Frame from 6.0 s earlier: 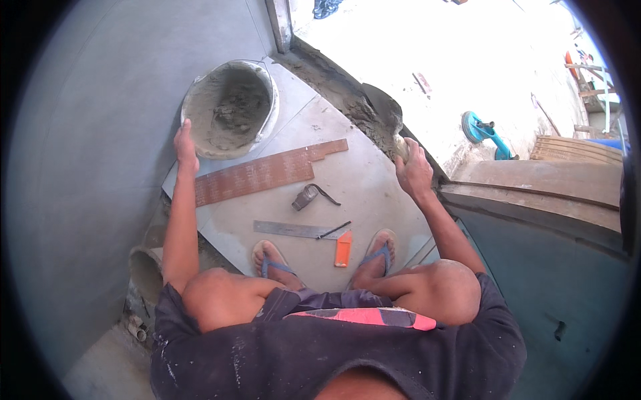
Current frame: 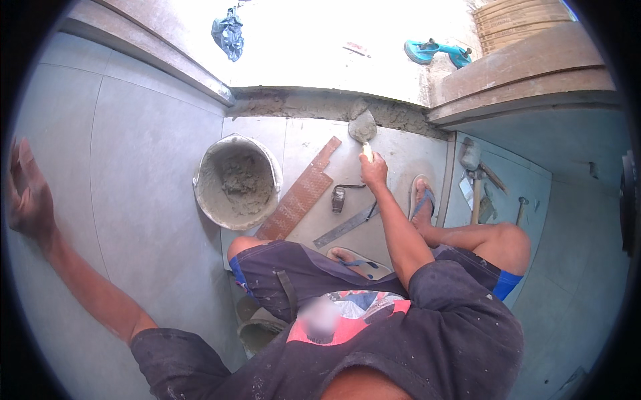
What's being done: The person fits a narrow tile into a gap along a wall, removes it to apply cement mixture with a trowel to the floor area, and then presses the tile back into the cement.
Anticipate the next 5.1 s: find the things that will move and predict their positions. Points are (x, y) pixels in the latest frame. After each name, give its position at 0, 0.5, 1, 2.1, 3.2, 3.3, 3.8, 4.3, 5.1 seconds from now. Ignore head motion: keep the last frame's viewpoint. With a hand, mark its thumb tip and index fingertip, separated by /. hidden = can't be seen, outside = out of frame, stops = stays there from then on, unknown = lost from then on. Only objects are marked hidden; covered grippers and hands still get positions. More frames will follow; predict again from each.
wooden-handled trowel: (366, 139) (341, 135) (249, 188) (248, 178) stops
narrow notched tile: (299, 198) (299, 198) (299, 198) (292, 216) (340, 203) (340, 187) (356, 139) (352, 119) (350, 113)
right hand: (362, 155)/(367, 156) (343, 163)/(345, 156) (265, 197)/(265, 175) (337, 168)/(329, 158) (414, 170)/(403, 157) (417, 154)/(408, 135) (382, 149)/(377, 120) (381, 136)/(372, 102) (384, 133)/(375, 105)

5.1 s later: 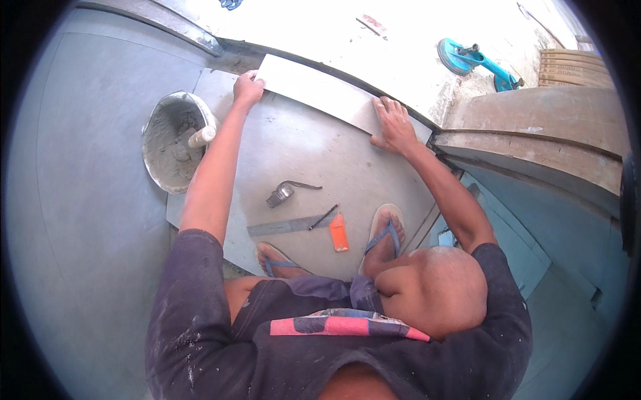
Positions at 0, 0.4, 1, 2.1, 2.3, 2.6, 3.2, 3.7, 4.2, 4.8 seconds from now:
narrow notched tile: (340, 99) (340, 98) (351, 106) (356, 103) (354, 102) (355, 104) (357, 104) (356, 102) (357, 102) (346, 99)
left hand: (262, 80)/(259, 73) (265, 80)/(264, 74) (264, 81)/(261, 74) (273, 77)/(269, 72) (274, 78)/(267, 67) (279, 87)/(267, 63) (280, 87)/(271, 64) (276, 85)/(267, 65) (275, 82)/(267, 67) (259, 62)/(261, 60)
right hand: (376, 137)/(377, 99) (378, 136)/(376, 102) (409, 159)/(420, 142) (428, 164)/(441, 152) stops

